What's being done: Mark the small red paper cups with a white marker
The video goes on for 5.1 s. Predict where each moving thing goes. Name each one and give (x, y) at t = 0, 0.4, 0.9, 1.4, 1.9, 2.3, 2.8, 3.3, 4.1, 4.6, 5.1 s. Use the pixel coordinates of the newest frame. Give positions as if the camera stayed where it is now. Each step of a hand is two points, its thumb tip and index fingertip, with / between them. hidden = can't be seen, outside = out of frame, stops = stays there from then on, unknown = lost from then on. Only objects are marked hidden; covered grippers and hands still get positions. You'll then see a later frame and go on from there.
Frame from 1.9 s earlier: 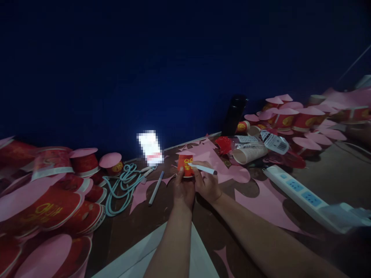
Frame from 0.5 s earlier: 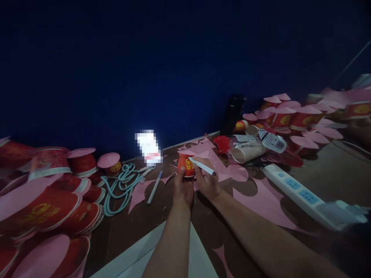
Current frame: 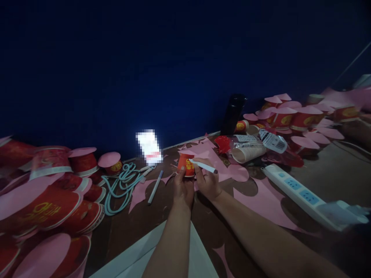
right hand: (196, 167)/(193, 161) (196, 167)/(192, 162) (195, 168)/(192, 163) (194, 168)/(190, 162) (194, 168)/(191, 162) (195, 168)/(192, 161) (195, 167)/(192, 160) (195, 167)/(192, 161) (201, 161)/(199, 155) (197, 165)/(195, 159) (196, 163)/(197, 155)

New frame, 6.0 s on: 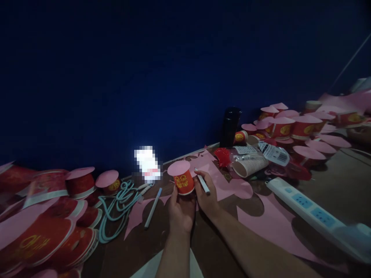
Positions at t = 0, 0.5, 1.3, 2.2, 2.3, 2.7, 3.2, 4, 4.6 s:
white marker: (203, 183) (201, 190) (201, 182) (206, 182) (206, 182) (206, 181) (203, 182) (197, 200) (199, 194)
left hand: (178, 186)/(181, 178) (182, 194)/(185, 183) (193, 193)/(190, 187) (188, 195)/(186, 193) (188, 195)/(188, 193) (185, 194)/(186, 194) (183, 193)/(182, 192) (179, 189)/(183, 187) (180, 188)/(182, 187)

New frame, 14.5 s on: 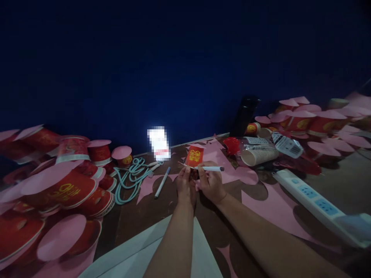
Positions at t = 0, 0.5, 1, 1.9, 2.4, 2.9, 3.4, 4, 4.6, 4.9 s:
small red paper cup with pink top: (195, 156) (194, 156) (194, 156) (192, 155) (192, 156) (193, 156) (192, 155) (193, 155) (193, 155) (187, 155)

